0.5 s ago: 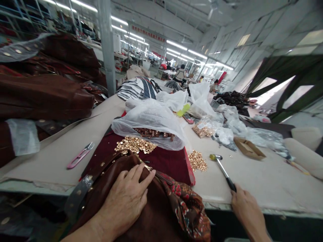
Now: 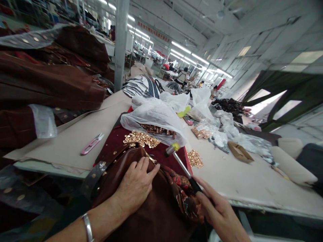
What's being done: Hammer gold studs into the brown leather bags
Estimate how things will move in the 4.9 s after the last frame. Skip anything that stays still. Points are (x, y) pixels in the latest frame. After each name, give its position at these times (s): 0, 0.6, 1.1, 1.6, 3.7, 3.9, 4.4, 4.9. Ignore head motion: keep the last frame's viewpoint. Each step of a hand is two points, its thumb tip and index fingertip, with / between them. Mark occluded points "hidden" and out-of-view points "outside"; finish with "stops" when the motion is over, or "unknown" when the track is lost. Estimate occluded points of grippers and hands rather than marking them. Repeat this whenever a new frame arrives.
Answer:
yellow-tipped hammer with black handle: (186, 171) (175, 173) (225, 173) (225, 180) stops
brown leather bag with patterned lining: (149, 205) (145, 205) (144, 198) (144, 192) outside outside hidden hidden
right hand: (200, 193)/(194, 177) (190, 196)/(183, 179) (224, 183)/(221, 176) (196, 167)/(193, 169) unknown

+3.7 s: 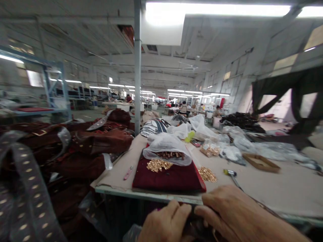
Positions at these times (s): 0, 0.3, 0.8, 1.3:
brown leather bag with patterned lining: (194, 229) outside hidden hidden
left hand: (186, 229)/(189, 222) outside unknown
right hand: (200, 213)/(210, 224) (206, 220)/(214, 230) (172, 179)/(170, 178) (160, 171)/(161, 173)

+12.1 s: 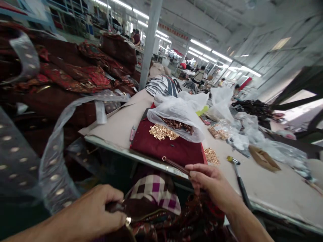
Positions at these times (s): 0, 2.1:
brown leather bag with patterned lining: (169, 222) (176, 176)
right hand: (189, 171)/(184, 169) (176, 162)/(179, 163)

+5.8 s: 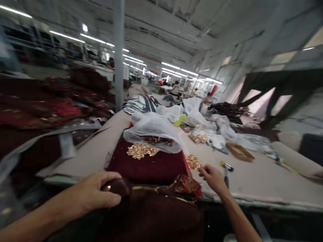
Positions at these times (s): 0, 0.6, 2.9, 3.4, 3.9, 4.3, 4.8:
brown leather bag with patterned lining: (151, 215) outside hidden hidden (177, 239) outside outside
left hand: (123, 201)/(123, 198) outside unknown
right hand: (195, 165)/(198, 173) outside/(105, 240) (167, 186)/(165, 185) (148, 157)/(145, 157) (151, 159)/(149, 160) (173, 241)/outside outside

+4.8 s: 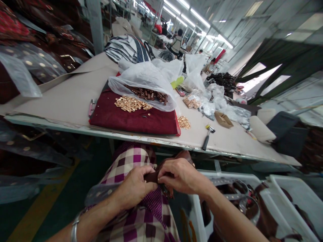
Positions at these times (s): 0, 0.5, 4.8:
brown leather bag with patterned lining: (164, 180) (168, 168) hidden
left hand: (157, 188)/(158, 183) (158, 185)/(158, 181) outside

